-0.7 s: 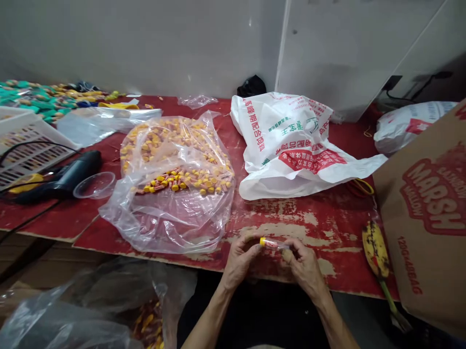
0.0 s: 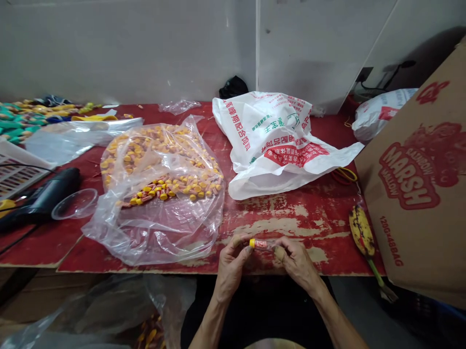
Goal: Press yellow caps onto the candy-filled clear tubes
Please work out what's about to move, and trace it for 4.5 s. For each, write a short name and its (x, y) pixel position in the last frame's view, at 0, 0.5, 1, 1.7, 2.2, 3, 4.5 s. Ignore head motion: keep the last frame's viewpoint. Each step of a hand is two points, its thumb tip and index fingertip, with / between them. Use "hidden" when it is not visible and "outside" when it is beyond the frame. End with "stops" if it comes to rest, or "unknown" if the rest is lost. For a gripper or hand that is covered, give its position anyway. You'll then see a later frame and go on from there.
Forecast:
yellow-capped red candy stick: (258, 243) (262, 251) (263, 252) (260, 251) stops
right hand: (275, 247)/(274, 253) (278, 251)/(274, 243) (278, 251)/(277, 253) (278, 250)/(275, 254) (279, 252)/(275, 245) (278, 254)/(274, 247) (277, 249)/(273, 256)

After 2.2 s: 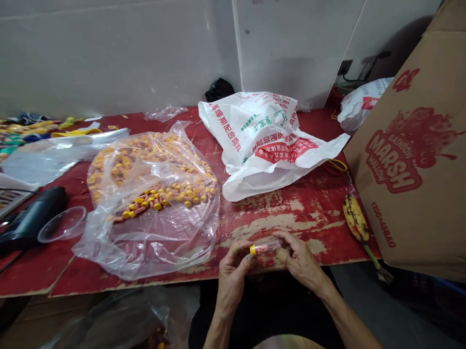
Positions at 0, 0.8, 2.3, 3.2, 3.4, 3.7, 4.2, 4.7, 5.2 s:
right hand: (277, 248)/(273, 242) (276, 250)/(271, 244) (274, 246)/(272, 252) (271, 251)/(268, 244) (272, 247)/(269, 249) (272, 247)/(271, 252) (270, 251)/(267, 242) (272, 247)/(270, 253) (270, 248)/(267, 241)

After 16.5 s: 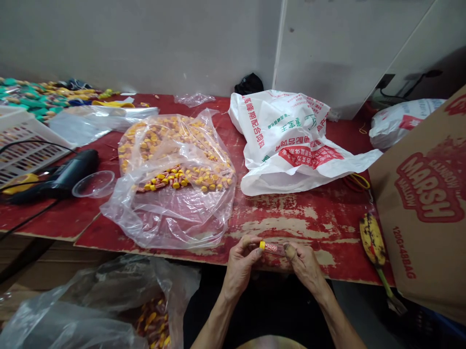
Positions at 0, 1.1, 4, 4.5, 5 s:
yellow-capped red candy stick: (268, 246) (269, 247) hidden hidden (281, 212)
clear plastic tube: (280, 250) (282, 249) hidden hidden (279, 201)
right hand: (285, 245)/(282, 258) (284, 247)/(280, 247) unknown

